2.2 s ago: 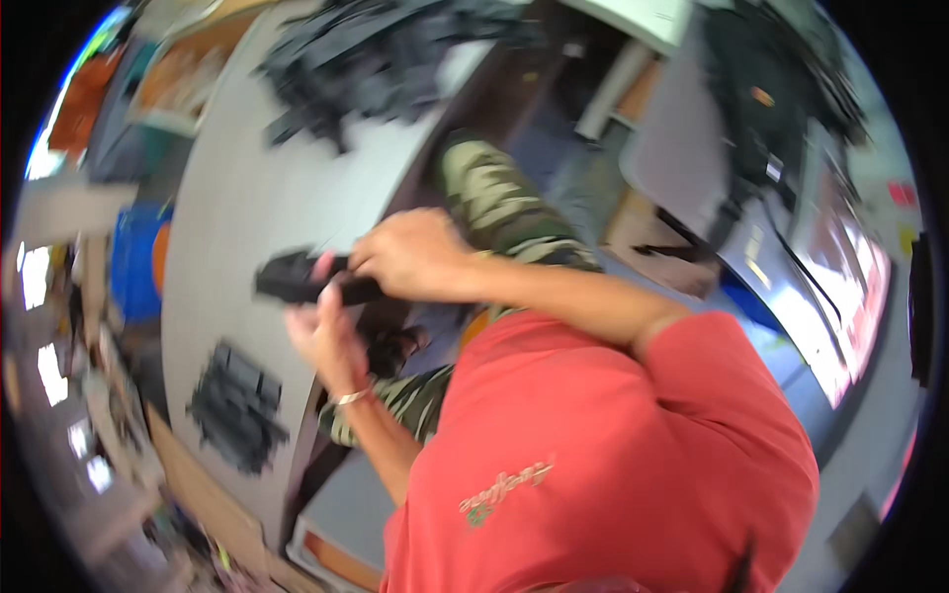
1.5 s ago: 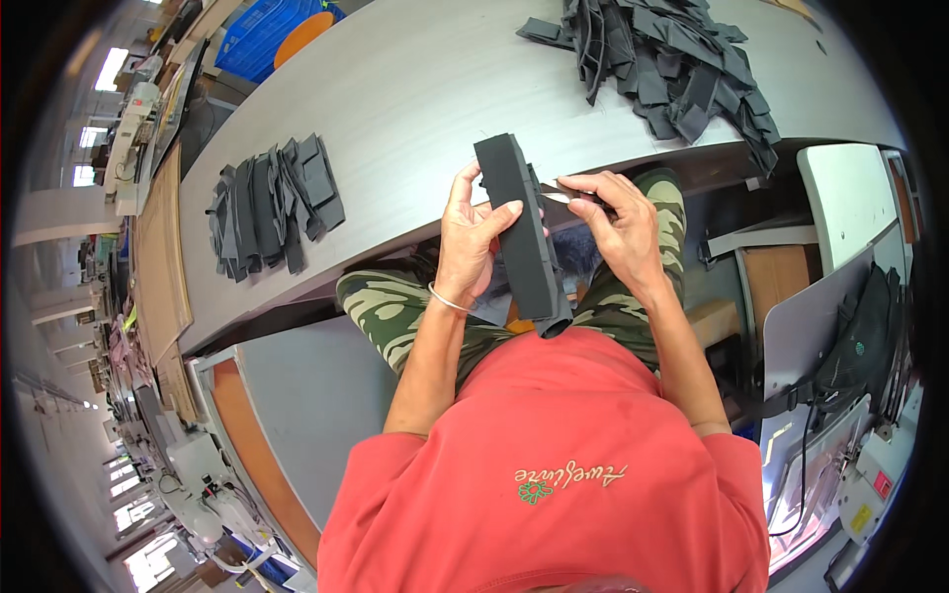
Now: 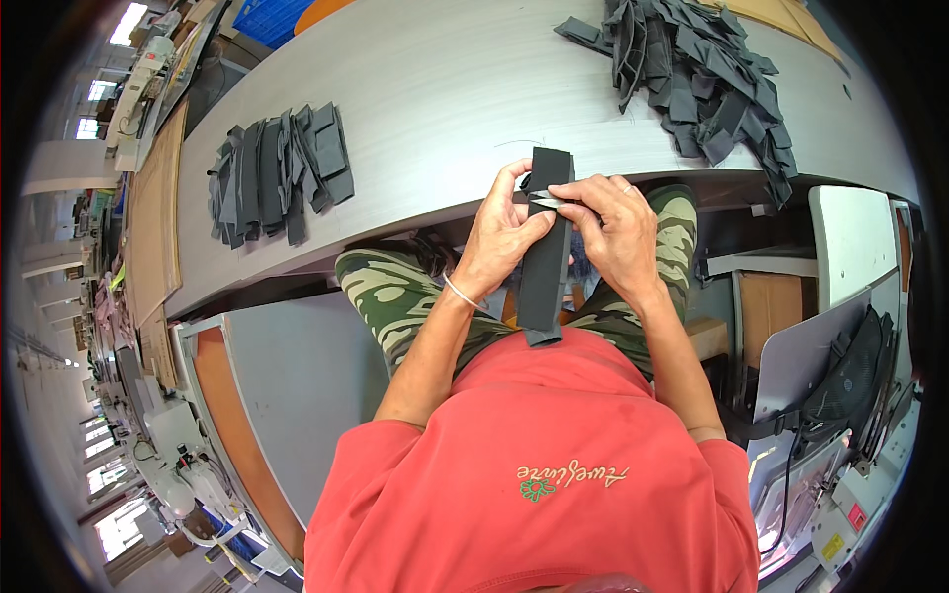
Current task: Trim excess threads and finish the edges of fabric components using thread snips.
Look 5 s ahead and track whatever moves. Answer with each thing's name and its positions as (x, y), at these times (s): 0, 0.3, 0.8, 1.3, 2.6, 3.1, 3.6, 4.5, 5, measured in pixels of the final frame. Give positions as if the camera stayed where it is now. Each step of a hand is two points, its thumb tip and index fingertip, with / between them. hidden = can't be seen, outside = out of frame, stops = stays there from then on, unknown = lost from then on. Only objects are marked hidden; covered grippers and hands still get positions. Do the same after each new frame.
dark gray fabric strap piece: (546, 249) (536, 251) (528, 228) (530, 211) (536, 198) (515, 198) (524, 203) (557, 201) (526, 208)
thread snips with yellow-green cord: (558, 199) (589, 181) (574, 207) (562, 225) (553, 209) (575, 200) (571, 202) (621, 164) (571, 222)
left hand: (550, 213)/(535, 164) (548, 213)/(541, 171) (522, 192)/(535, 191) (528, 199)/(519, 158) (548, 227)/(543, 162) (537, 208)/(525, 168) (543, 215)/(536, 171) (557, 228)/(556, 195) (504, 175)/(519, 203)
right hand: (569, 206)/(561, 192) (590, 189)/(587, 170) (583, 212)/(577, 192) (575, 228)/(567, 213) (565, 210)/(557, 197) (582, 210)/(574, 194) (577, 206)/(567, 193) (591, 163)/(588, 162) (573, 223)/(544, 194)

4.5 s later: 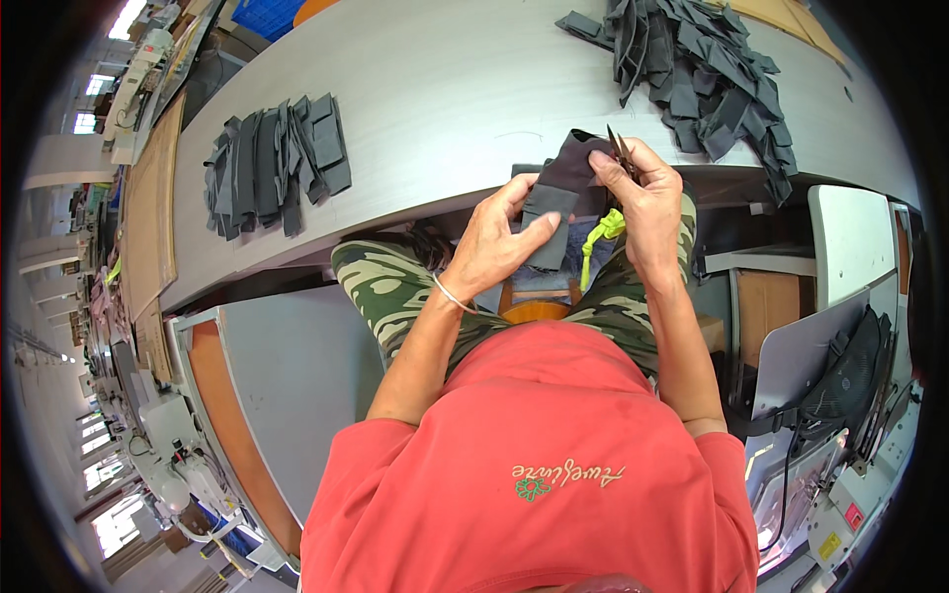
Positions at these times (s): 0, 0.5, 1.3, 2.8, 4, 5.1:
dark gray fabric strap piece: (558, 193) (526, 199) (537, 229) (502, 154) (511, 168) (535, 176)
thread snips with yellow-green cord: (623, 156) (571, 214) (566, 181) (543, 206) (563, 211) (544, 187)
left hand: (557, 219)/(556, 186) (504, 165)/(519, 193) (495, 186)/(522, 187) (516, 202)/(517, 164) (511, 194)/(506, 179) (537, 215)/(531, 194)
right hand: (593, 154)/(589, 154) (573, 215)/(545, 185) (577, 188)/(565, 168) (550, 213)/(542, 196) (541, 220)/(536, 197) (552, 193)/(551, 179)

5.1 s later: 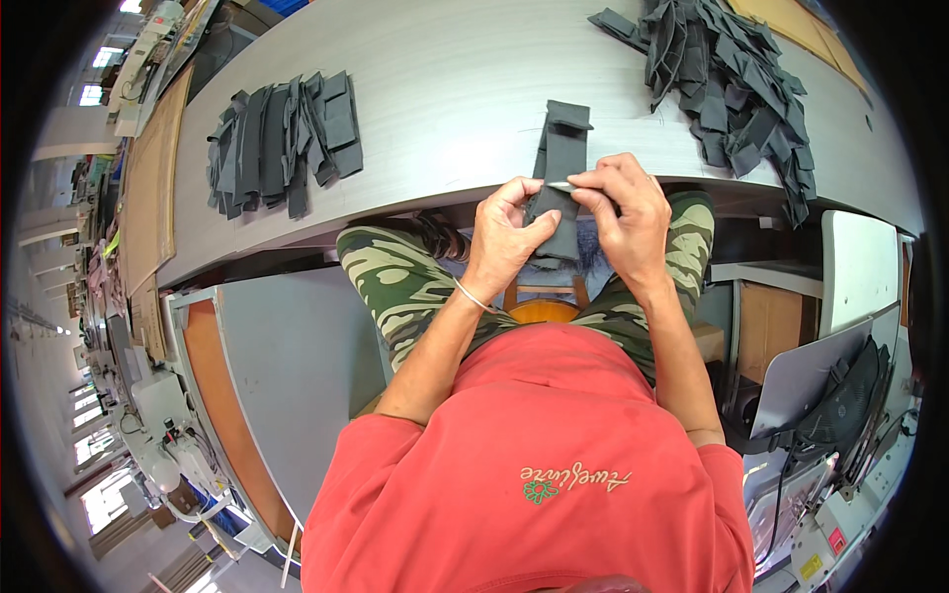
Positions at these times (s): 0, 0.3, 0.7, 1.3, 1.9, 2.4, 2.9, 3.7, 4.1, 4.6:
dark gray fabric strap piece: (560, 175) (556, 158) (553, 162) (546, 166) (559, 147) (555, 147) (548, 140) stops
thread snips with yellow-green cord: (569, 188) (588, 192) (589, 194) (604, 184) (620, 185) (605, 178) (583, 174) stops
left hand: (560, 216)/(554, 194) (576, 225)/(568, 201) (536, 165)/(528, 146) (555, 150)/(538, 137) (569, 150)/(548, 131) (563, 151)/(547, 128) (556, 158)/(547, 128) stops
right hand: (577, 195)/(577, 181) (564, 196)/(570, 160) (571, 201)/(566, 168) (587, 180)/(596, 187) (617, 191)/(619, 173) (610, 180)/(608, 171) (590, 176)/(586, 167) (589, 180)/(581, 172) (581, 176)/(579, 166) (581, 173)/(579, 169)

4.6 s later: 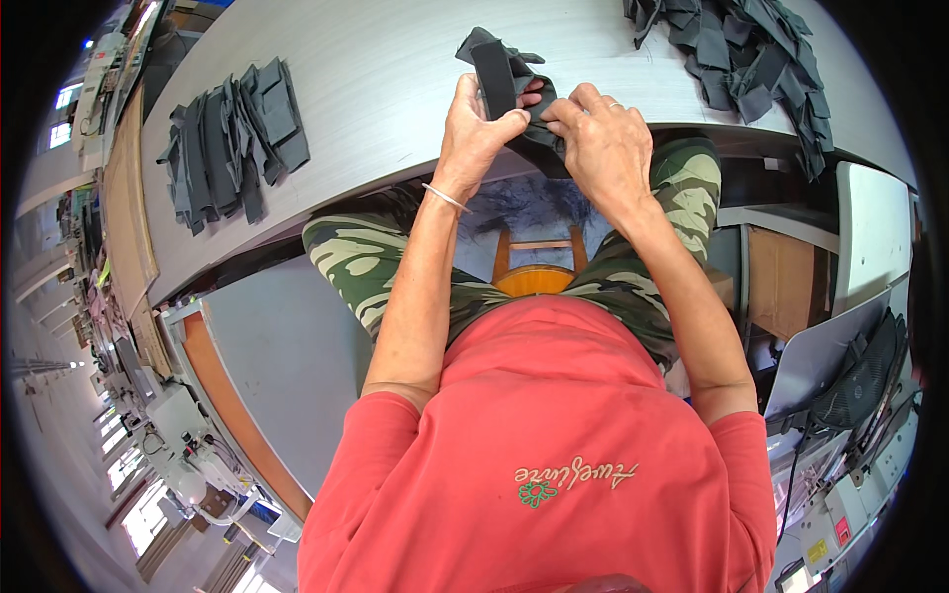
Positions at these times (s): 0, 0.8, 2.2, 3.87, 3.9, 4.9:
dark gray fabric strap piece: (510, 92) (507, 92) (525, 125) (189, 132) (188, 127) (208, 143)
thread snips with yellow-green cord: (555, 125) (551, 127) (593, 97) hidden hidden (706, 28)
dark gray fabric strap piece: hidden hidden hidden outside outside (607, 9)
left hand: (525, 111)/(510, 79) (523, 109)/(508, 76) (537, 139)/(524, 96) (219, 119)/(177, 124) (218, 117)/(173, 122) (614, 29)/(601, 21)
right hand: (556, 125)/(553, 120) (552, 133)/(527, 114) (565, 105)/(563, 65) (640, 25)/(661, 12) (638, 28)/(657, 13) outside

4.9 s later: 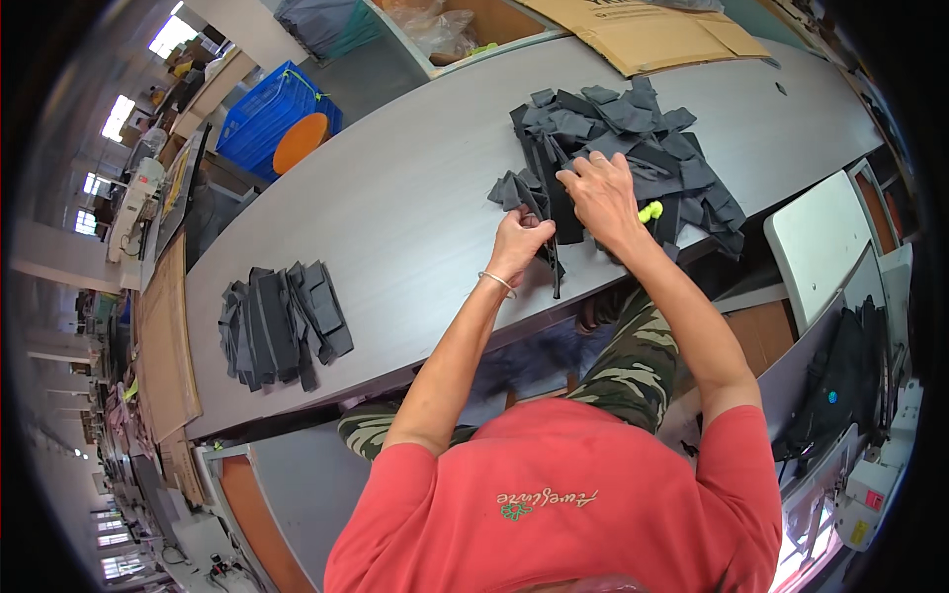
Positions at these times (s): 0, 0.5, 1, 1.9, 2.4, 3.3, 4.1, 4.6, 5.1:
thread snips with yellow-green cord: (611, 196) (554, 246) (501, 310) (505, 350) (490, 360) (500, 332) (525, 297) (518, 309) (517, 315)
dark gray fabric strap piece: (543, 208) (488, 279) (461, 334) (443, 335) (449, 337) (471, 355) (470, 295) (464, 322) (459, 331)
left hand: (550, 222)/(543, 214) (457, 247)/(498, 254) (427, 312)/(475, 317) (406, 316)/(441, 314) (406, 322)/(439, 312) (439, 320)/(466, 323) (476, 343)/(469, 300) (461, 341)/(473, 314) (470, 358)/(468, 324)
right hand: (572, 186)/(567, 179) (535, 253)/(527, 231) (498, 314)/(492, 298) (500, 356)/(493, 344) (488, 364)/(479, 354) (490, 348)/(475, 311) (501, 310)/(499, 311) (499, 320)/(501, 326) (498, 328)/(503, 336)

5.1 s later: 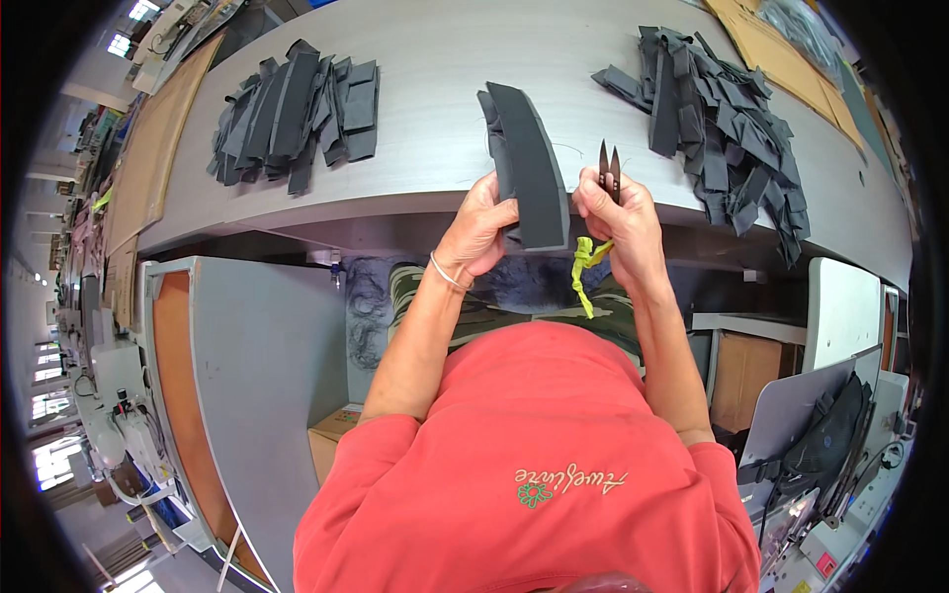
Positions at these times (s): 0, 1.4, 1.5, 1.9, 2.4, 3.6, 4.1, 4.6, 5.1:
thread snips with yellow-green cord: (609, 175) (549, 224) (555, 219) (552, 223) (548, 222) (626, 155) (573, 198) (608, 179) (582, 183)
dark gray fabric strap piece: (529, 166) (509, 153) (504, 153) (502, 153) (500, 155) (548, 183) (532, 194) (544, 191) (517, 167)
left hand: (533, 199)/(539, 166) (527, 174)/(524, 159) (523, 172)/(523, 160) (524, 172)/(518, 159) (525, 175)/(516, 162) (536, 211)/(539, 192) (530, 202)/(534, 172) (534, 207)/(534, 186) (522, 213)/(526, 198)
right hand: (583, 178)/(580, 193) (555, 231)/(549, 213) (559, 228)/(553, 210) (561, 231)/(553, 212) (557, 231)/(550, 208) (598, 147)/(601, 129) (576, 206)/(571, 186) (595, 187)/(597, 162) (562, 193)/(553, 181)

